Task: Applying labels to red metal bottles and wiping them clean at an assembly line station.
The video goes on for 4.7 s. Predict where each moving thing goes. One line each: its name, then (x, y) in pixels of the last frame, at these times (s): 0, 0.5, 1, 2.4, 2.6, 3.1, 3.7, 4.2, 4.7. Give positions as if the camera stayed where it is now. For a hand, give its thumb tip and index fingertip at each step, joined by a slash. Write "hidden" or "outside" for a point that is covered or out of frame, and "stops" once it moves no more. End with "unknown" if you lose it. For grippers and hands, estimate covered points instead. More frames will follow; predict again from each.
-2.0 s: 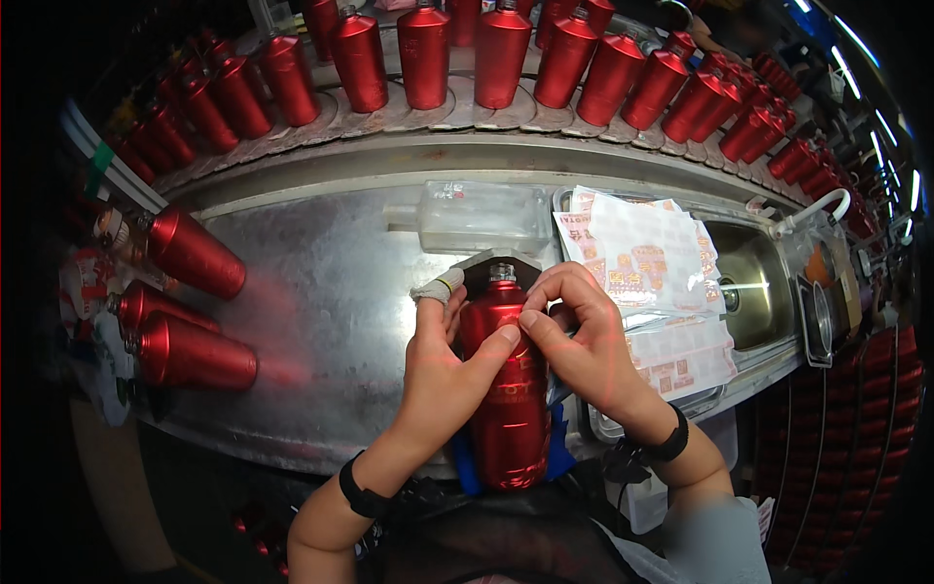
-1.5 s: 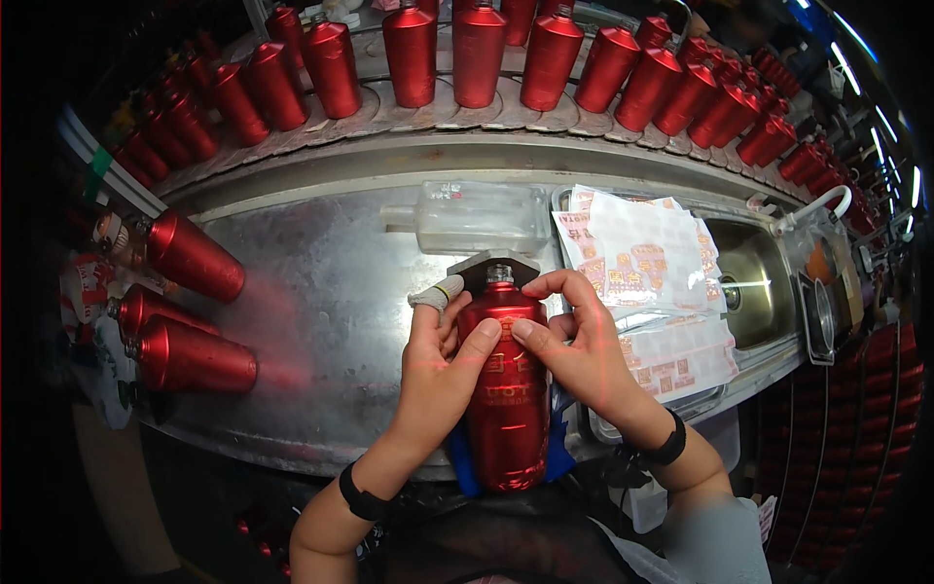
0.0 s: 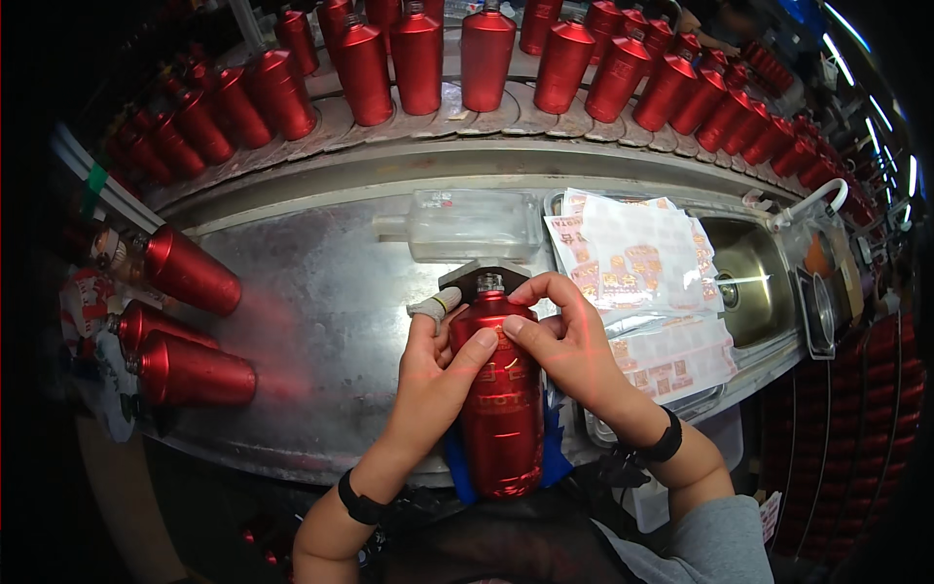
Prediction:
left hand: (489, 334)/(459, 294) (490, 323)/(469, 293) (489, 364)/(453, 312) (500, 385)/(449, 314) (503, 364)/(454, 305) (518, 365)/(460, 309) (508, 410)/(459, 335) (507, 388)/(458, 324) (512, 361)/(454, 306)
right hand: (506, 325)/(516, 301) (511, 325)/(516, 300) (522, 361)/(529, 308) (510, 363)/(529, 305) (519, 379)/(530, 308) (537, 355)/(536, 303) (526, 397)/(541, 328) (527, 375)/(539, 324) (529, 356)/(532, 322)

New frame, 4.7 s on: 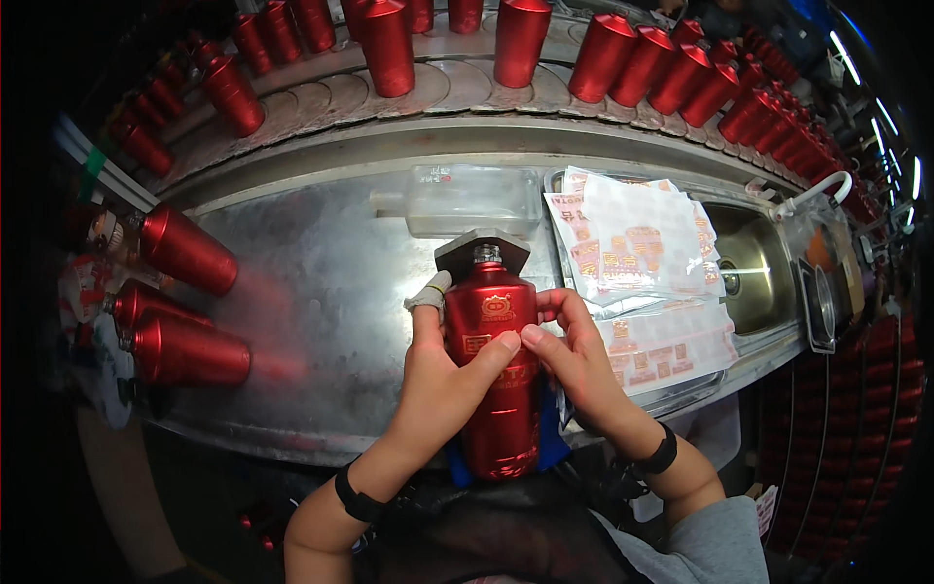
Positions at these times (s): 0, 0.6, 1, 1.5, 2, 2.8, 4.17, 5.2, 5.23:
red metal bottle with gold lettering: (495, 365) (490, 363) (479, 361) (476, 360) (476, 359) (494, 364) stops
small blue squeegee: hidden hidden hidden (558, 414) (558, 416) hidden hidden (580, 411) (582, 409)
left hand: (508, 337)/(451, 281) (475, 365)/(456, 315) (463, 365)/(442, 312) (437, 355)/(428, 309) (455, 365)/(428, 308) (492, 372)/(452, 313) (486, 363)/(461, 316) (505, 358)/(462, 311) (501, 354)/(459, 308)
right hand: (525, 333)/(530, 298) (497, 367)/(524, 308) (497, 369)/(517, 306) (528, 349)/(518, 319) (520, 360)/(518, 319) (519, 375)/(532, 322) (527, 364)/(532, 319) (544, 351)/(537, 327) (550, 343)/(538, 329)

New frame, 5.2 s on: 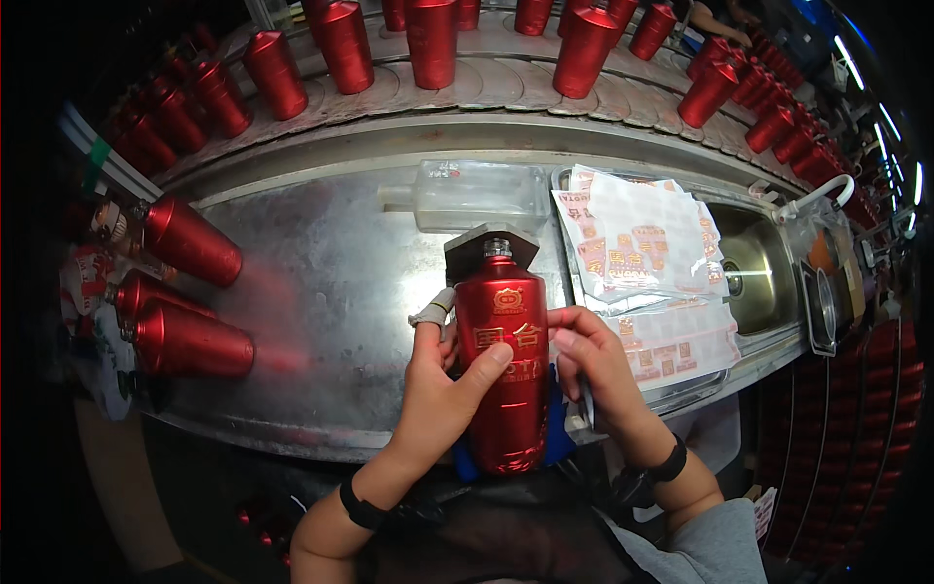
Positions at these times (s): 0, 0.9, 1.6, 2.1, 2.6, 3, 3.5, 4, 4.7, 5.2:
small blue squeegee: (585, 404) (572, 243) (510, 355) (586, 345) (559, 374) (505, 419) (504, 393) (517, 353) (584, 347) (574, 372)
left hand: (508, 349)/(465, 303) (497, 386)/(463, 316) (477, 378)/(455, 318) (492, 372)/(466, 318) (492, 400)/(459, 323) (471, 390)/(441, 325) (458, 373)/(451, 321) (440, 364)/(448, 322) (521, 380)/(519, 325) (505, 412)/(498, 380)
right hand: (555, 339)/(543, 325) (565, 240)/(573, 215) (528, 389)/(508, 371) (584, 318)/(595, 307) (561, 362)/(579, 345) (517, 439)/(513, 428) (511, 427)/(498, 418) (523, 396)/(509, 375) (587, 325)/(596, 316) (577, 350)/(587, 336)

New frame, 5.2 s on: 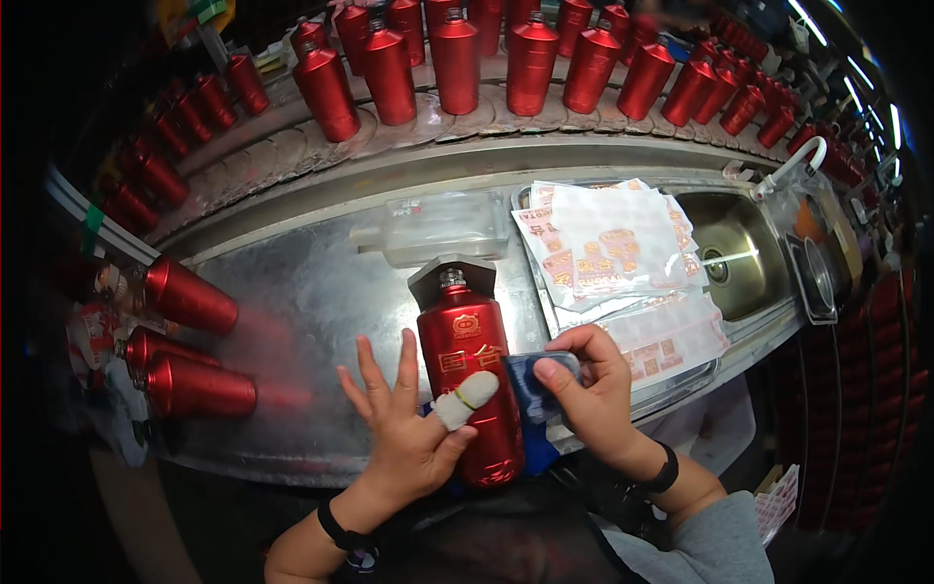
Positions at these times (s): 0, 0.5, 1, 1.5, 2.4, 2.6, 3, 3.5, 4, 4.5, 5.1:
red metal bottle with gold lettering: (471, 380) (476, 382) (485, 389) (477, 379) (475, 388) (480, 392) (482, 393) (463, 380) (455, 377) (460, 384) (449, 384)
small blue squeegee: (541, 384) (544, 381) (565, 373) (546, 366) (521, 379) (536, 376) (555, 364) (516, 366) (495, 402) (465, 412) (488, 407)
left hand: (482, 427)/(476, 399) (477, 388)/(472, 350) (498, 359)/(497, 325) (479, 418)/(484, 379) (436, 343)/(436, 303) (452, 324)/(451, 303) (486, 371)/(487, 341) (451, 433)/(453, 395) (415, 427)/(416, 380) (419, 432)/(422, 391) (412, 428)/(416, 379)
right hand: (541, 364)/(550, 349) (542, 361)/(549, 348) (561, 370)/(566, 337) (537, 364)/(553, 330) (517, 373)/(525, 349) (528, 369)/(537, 340) (548, 360)/(560, 331) (516, 376)/(523, 352) (503, 421)/(497, 400) (489, 438)/(465, 427) (494, 429)/(482, 415)

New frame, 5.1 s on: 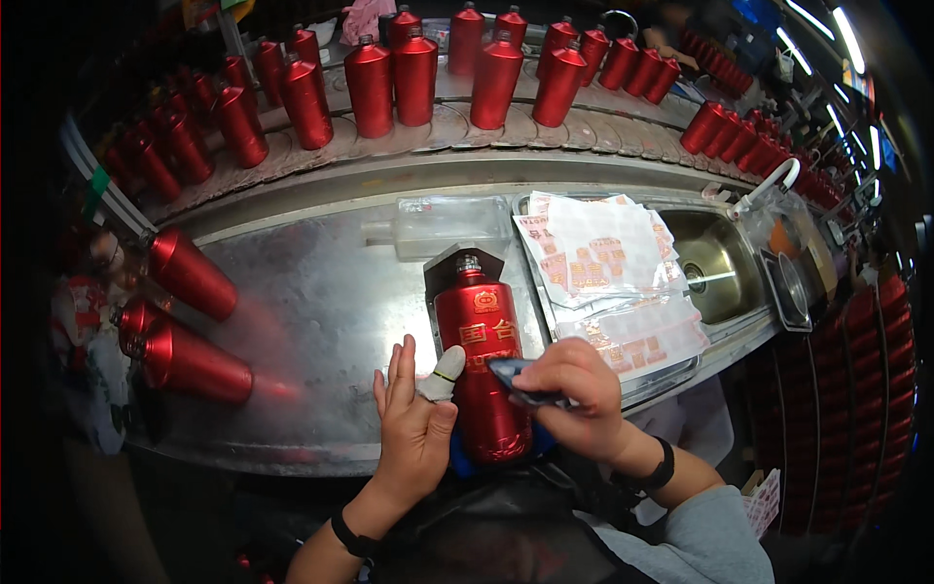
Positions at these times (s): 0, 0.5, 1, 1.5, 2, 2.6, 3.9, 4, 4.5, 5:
red metal bottle with gold lettering: (485, 362) (478, 362) (482, 355) (480, 356) (478, 357) (482, 355) (472, 351) stops
small blue squeegee: (525, 380) (528, 355) (557, 348) (632, 396) (613, 361) (616, 349) hidden hidden hidden hidden
small square gold label: hidden hidden hidden hidden (590, 325) (587, 328) (486, 396) stops
left hand: (450, 404)/(451, 360) (459, 394)/(450, 344) (495, 456)/(438, 359) unknown
right hand: (528, 402)/(522, 384) (533, 340)/(543, 325) (558, 337)/(562, 322) (618, 357)/(611, 355) (601, 330)/(599, 316) (595, 330)/(602, 326) (499, 412)/(521, 389) (500, 412)/(522, 389) (491, 409)/(518, 386) (490, 408)/(519, 385)

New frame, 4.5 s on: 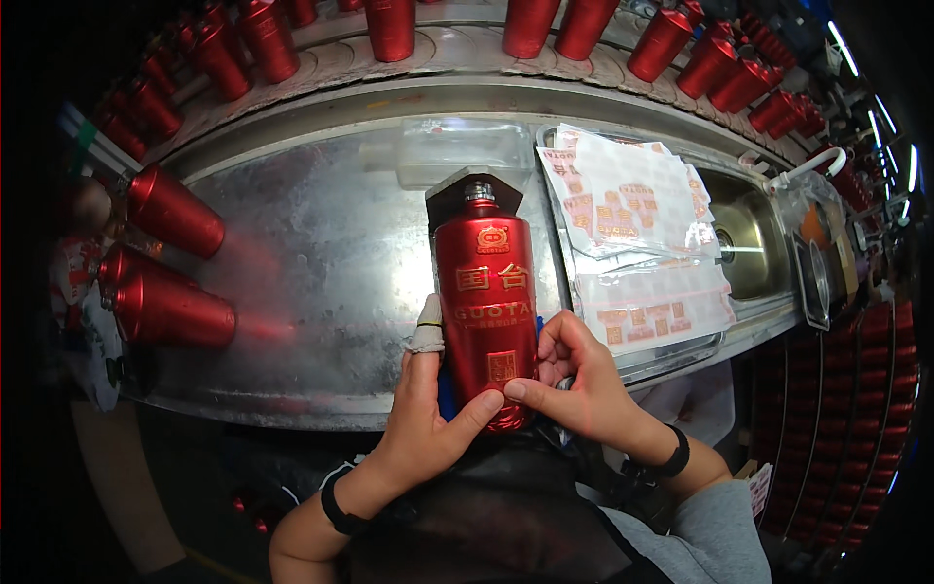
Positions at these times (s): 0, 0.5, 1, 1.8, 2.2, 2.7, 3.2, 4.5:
right hand: (509, 386)/(542, 359) (508, 385)/(543, 357) (510, 380)/(544, 356) (511, 376)/(542, 356) (514, 367)/(544, 356) (514, 367)/(548, 358) (527, 359)/(548, 359) (597, 327)/(595, 311)

